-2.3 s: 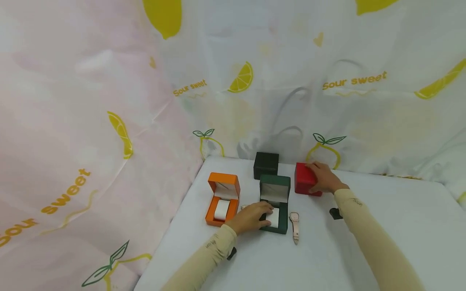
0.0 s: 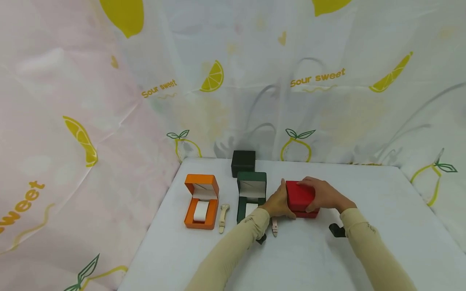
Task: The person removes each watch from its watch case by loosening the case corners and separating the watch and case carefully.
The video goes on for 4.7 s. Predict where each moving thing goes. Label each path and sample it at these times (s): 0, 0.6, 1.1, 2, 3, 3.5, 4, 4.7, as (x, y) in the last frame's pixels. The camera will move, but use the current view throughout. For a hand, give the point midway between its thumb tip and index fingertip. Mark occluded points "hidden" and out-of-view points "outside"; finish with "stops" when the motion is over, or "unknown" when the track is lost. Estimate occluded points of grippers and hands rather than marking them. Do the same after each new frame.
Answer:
red watch box: (301, 199) (302, 197) (302, 191) stops
cream watch with round face: hidden (302, 201) (302, 201) (302, 201) (304, 200) (308, 202) (309, 197) (313, 196)
white watch cushion: hidden (301, 204) (301, 204) (301, 204) (303, 205) (305, 205) (305, 200) (310, 199)
left hand: (288, 198) (289, 199) (289, 200) (294, 198) (299, 204) (300, 203) (301, 201) (304, 197)
right hand: (298, 198) (298, 186) (301, 173) (308, 186) (309, 187) (310, 189) (320, 183) (301, 198)

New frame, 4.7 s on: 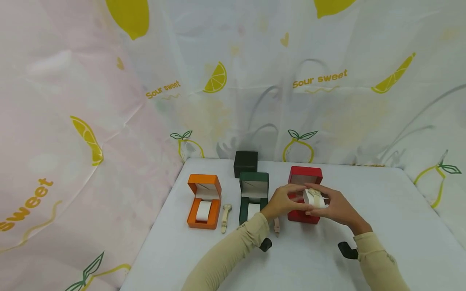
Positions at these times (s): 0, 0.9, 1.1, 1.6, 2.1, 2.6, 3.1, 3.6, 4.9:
cream watch with round face: (315, 196) (311, 197) (312, 200) (317, 202) (324, 202) (335, 202) (329, 207) (327, 209) (324, 212)
white watch cushion: (312, 200) (307, 201) (306, 204) (308, 205) (310, 209) (307, 208) (308, 208) (308, 209) (307, 204)
left hand: (306, 197) (300, 199) (300, 202) (300, 203) (302, 206) (299, 205) (300, 206) (300, 206) (299, 202)
right hand: (303, 198) (305, 201) (306, 203) (311, 201) (319, 203) (332, 197) (328, 199) (324, 201) (330, 201)

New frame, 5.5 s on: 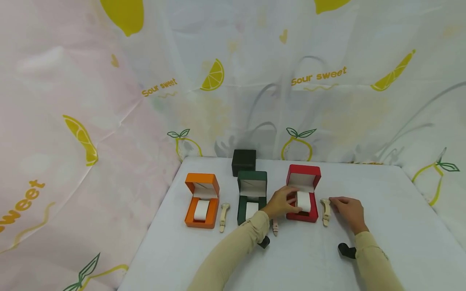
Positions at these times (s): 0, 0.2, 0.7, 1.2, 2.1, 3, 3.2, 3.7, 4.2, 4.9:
black watch box: (244, 162) (244, 162) (244, 162) (244, 162) (244, 162) (242, 163) (242, 163) (252, 150) (312, 141) (290, 211)
left hand: (298, 201) (298, 202) (295, 205) (295, 206) (270, 217) (258, 224) (256, 224) (258, 222) (272, 219) (268, 221)
right hand: (329, 201) (329, 201) (328, 201) (335, 172) (255, 156) (245, 163) (244, 162) (255, 148) (317, 142) (295, 213)

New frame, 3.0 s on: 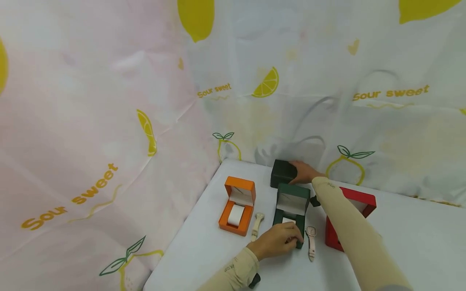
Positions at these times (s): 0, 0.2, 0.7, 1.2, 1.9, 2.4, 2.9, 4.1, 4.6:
black watch box: (283, 174) (283, 173) (296, 162) (372, 163) (339, 238) (243, 248) (240, 250) (423, 246) (430, 252)
left hand: (296, 243) (294, 242) (297, 241) (313, 241) (310, 242) (229, 246) (229, 249) (397, 256) (413, 248)
right hand: (286, 174) (286, 173) (300, 160) (378, 164) (346, 241) (245, 251) (243, 253) (437, 249) (441, 255)

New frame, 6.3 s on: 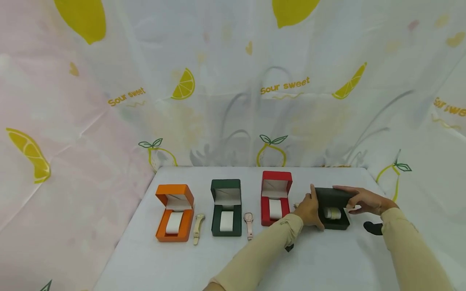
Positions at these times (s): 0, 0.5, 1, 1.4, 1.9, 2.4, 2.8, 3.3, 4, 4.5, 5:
cream watch with square gold face: (334, 213) (334, 213) (334, 213) (334, 213) (336, 211) (336, 213) (337, 213) (339, 212) (344, 209) (344, 199) (343, 204)
white watch cushion: (331, 213) (331, 213) (331, 213) (331, 213) (335, 212) (334, 214) (335, 215) (337, 214) (338, 212) (341, 203) (341, 208)
left hand: (316, 207) (317, 210) (320, 209) (325, 207) (328, 211) (328, 214) (329, 211) (331, 212) (333, 210) (337, 203) (336, 209)
right hand: (337, 198) (343, 187) (343, 188) (340, 192) (338, 206) (338, 207) (338, 206) (338, 207) (343, 205) (346, 194) (337, 208)

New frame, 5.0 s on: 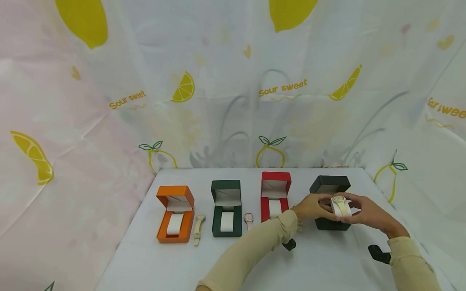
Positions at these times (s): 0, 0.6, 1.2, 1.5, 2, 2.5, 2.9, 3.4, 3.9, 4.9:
cream watch with square gold face: (341, 203) (348, 203) (340, 207) (345, 213) (358, 212) (355, 213) (352, 214) stops
left hand: (334, 208) (330, 208) (329, 210) (331, 213) (328, 212) stops
right hand: (335, 207) (343, 205) (341, 200) (340, 203) (351, 202) (350, 205) (347, 206) (348, 207) (347, 207) (355, 210)

